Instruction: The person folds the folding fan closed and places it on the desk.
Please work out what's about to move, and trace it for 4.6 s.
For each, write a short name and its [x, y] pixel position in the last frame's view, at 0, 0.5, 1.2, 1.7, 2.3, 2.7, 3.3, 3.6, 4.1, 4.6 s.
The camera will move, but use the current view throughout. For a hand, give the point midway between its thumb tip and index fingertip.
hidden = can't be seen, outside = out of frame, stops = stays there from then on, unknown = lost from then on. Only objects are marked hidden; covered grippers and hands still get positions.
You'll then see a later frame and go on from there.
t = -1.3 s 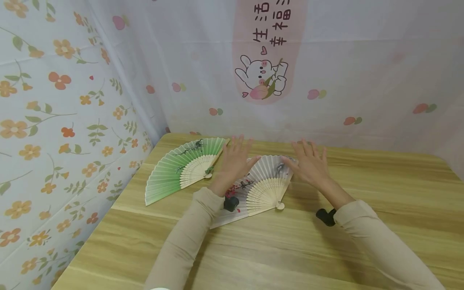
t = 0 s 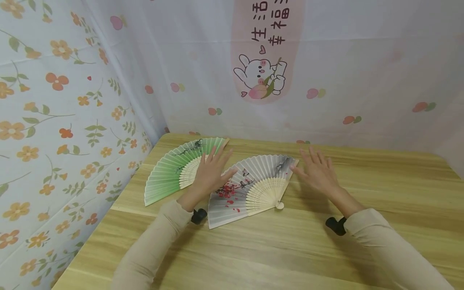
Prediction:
left hand: [235, 160] [223, 170] [212, 189] [211, 194] [214, 205] [215, 210] stops

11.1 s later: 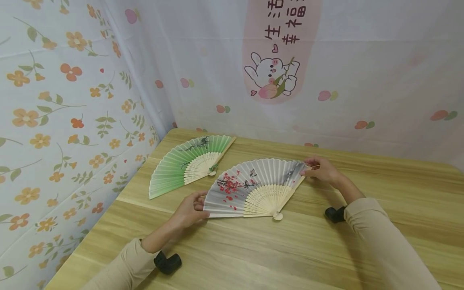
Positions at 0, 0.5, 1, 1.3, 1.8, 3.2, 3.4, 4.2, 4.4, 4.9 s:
gray folding fan with red blossoms: [259, 187] [259, 188] [259, 188] [259, 188] [260, 189] [267, 176] [267, 174] [269, 169] [270, 167] [272, 164]
left hand: [210, 204] [210, 204] [210, 204] [210, 204] [209, 202] [210, 186] [209, 184] [211, 179] [212, 178] [214, 173]
right hand: [306, 167] [307, 170] [307, 170] [308, 171] [310, 171] [326, 169] [327, 170] [331, 168] [332, 168] [335, 166]

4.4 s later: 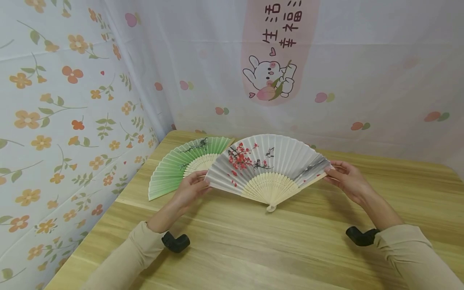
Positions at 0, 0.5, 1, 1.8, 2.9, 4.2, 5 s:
gray folding fan with red blossoms: [269, 168] [270, 164] [272, 162] [274, 158] [276, 157] [274, 151] [279, 152]
left hand: [212, 178] [213, 173] [214, 171] [215, 166] [218, 161] [213, 154] [218, 155]
right hand: [329, 167] [332, 166] [334, 166] [337, 165] [339, 163] [343, 161] unknown

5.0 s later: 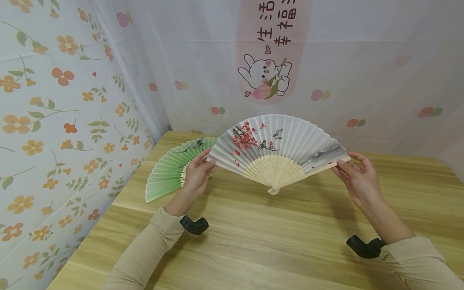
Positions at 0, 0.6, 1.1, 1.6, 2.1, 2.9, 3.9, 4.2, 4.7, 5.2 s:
gray folding fan with red blossoms: [276, 151] [279, 155] [280, 155] [279, 158] [279, 161] [276, 166] [276, 170] [276, 172] [275, 176] [276, 178]
left hand: [215, 155] [219, 155] [224, 149] [225, 151] [226, 152] [227, 153] [234, 152] [235, 153] [237, 152] [239, 152]

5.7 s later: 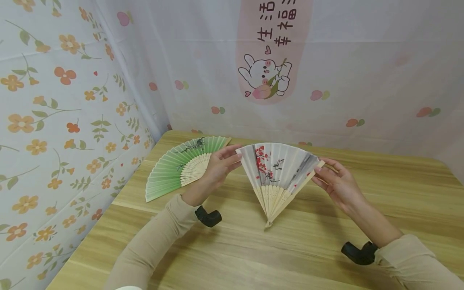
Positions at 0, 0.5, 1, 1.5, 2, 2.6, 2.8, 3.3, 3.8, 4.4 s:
left hand: [243, 151] [246, 151] [248, 151] [249, 151] [255, 153] [261, 153] [262, 153] [266, 153] stops
right hand: [322, 165] [319, 163] [317, 163] [315, 164] [313, 163] [311, 162] stops

